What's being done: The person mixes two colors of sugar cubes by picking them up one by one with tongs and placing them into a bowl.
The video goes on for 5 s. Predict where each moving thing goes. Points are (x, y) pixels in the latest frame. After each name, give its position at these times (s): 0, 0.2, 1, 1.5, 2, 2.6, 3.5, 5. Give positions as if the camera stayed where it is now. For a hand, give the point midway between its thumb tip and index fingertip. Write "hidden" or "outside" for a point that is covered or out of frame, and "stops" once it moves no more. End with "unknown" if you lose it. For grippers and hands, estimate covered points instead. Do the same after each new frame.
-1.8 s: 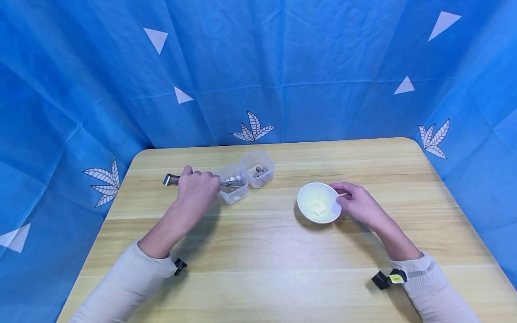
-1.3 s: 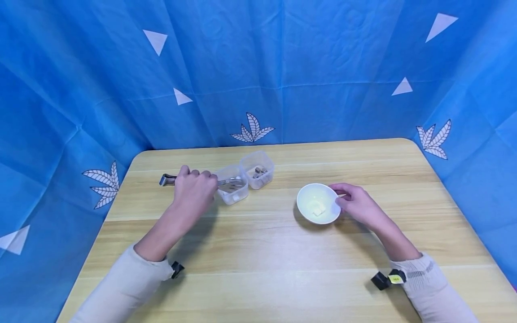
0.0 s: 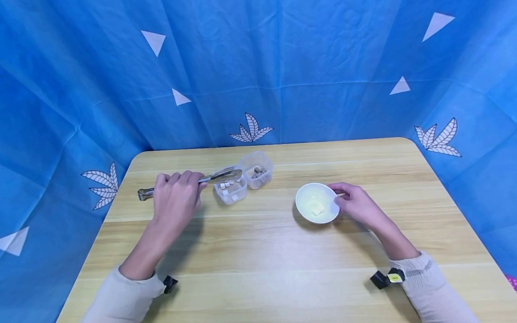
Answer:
metal tongs: (191, 183) (197, 183) (238, 185) (259, 188) (270, 191) (269, 190) (210, 173) (203, 171)
white sugar cube: hidden hidden (283, 181) (302, 188) (311, 194) (311, 211) stops
left hand: (198, 177) (204, 177) (244, 181) (266, 184) (275, 192) (274, 192) (216, 170) (203, 183)

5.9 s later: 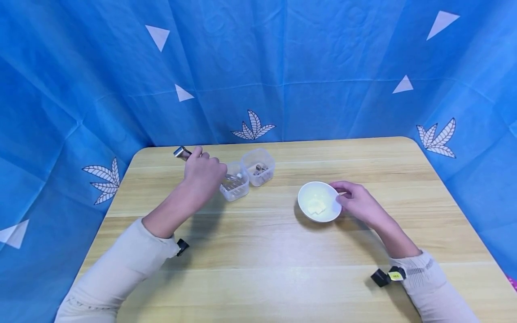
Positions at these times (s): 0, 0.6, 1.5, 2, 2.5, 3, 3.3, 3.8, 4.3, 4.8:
metal tongs: (209, 168) (212, 169) (204, 175) (197, 175) (195, 174) (211, 172) (224, 171) (248, 174) (263, 179) (266, 180)
white sugar cube: hidden hidden hidden hidden hidden hidden hidden (290, 179) (304, 186) (312, 208)
left hand: (209, 180) (212, 178) (203, 175) (202, 173) (202, 169) (218, 167) (231, 167) (255, 171) (270, 178) (272, 180)

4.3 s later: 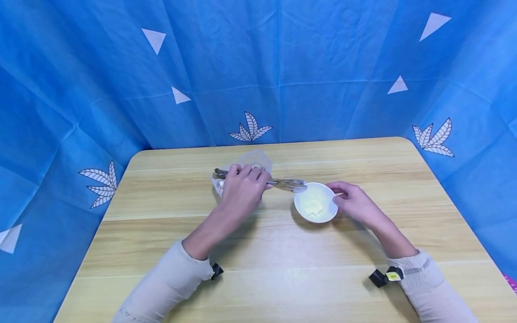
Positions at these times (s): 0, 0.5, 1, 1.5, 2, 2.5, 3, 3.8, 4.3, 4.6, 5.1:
metal tongs: (260, 180) (263, 181) (249, 177) (231, 171) (216, 170) (202, 170) (194, 169) (198, 170) (206, 170) stops
white sugar cube: (301, 187) (309, 209) hidden hidden hidden hidden hidden hidden hidden hidden hidden
left hand: (267, 179) (269, 181) (257, 175) (239, 169) (222, 168) (209, 169) (200, 170) (196, 173) (203, 177) stops

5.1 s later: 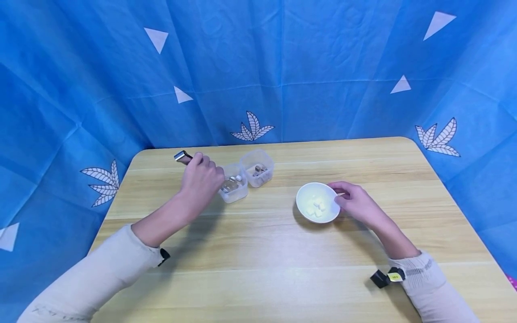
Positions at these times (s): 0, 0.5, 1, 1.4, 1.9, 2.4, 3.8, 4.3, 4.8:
metal tongs: (208, 171) (200, 169) (190, 166) (195, 165) (214, 167) (243, 170) (273, 183) (267, 178) (234, 164)
white sugar cube: hidden hidden (233, 170) (242, 166) (262, 167) (289, 172) (312, 195) hidden hidden
left hand: (205, 175) (198, 170) (197, 163) (203, 160) (223, 164) (250, 167) (279, 183) (274, 176) (243, 162)

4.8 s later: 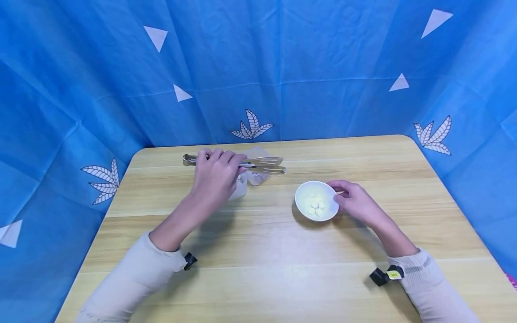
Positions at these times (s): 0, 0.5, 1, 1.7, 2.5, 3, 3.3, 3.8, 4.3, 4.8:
metal tongs: (234, 162) (215, 162) (197, 160) (197, 165) (210, 169) (206, 169) (204, 167) (196, 164) (193, 163) (200, 163)
left hand: (243, 160) (223, 160) (204, 161) (196, 172) (208, 177) (205, 176) (204, 170) (194, 164) (201, 160) (207, 158)

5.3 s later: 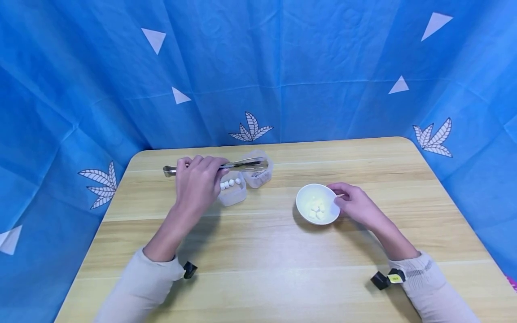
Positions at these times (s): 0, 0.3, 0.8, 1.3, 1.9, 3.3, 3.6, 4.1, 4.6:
metal tongs: (217, 167) (228, 168) (249, 174) (265, 182) (258, 178) (198, 174) (193, 175) (195, 176) (198, 178)
white sugar cube: (262, 164) (272, 166) (293, 174) (307, 186) hidden hidden hidden hidden hidden
left hand: (224, 163) (235, 164) (256, 171) (271, 179) (264, 175) (205, 170) (200, 171) (202, 174) (203, 176)

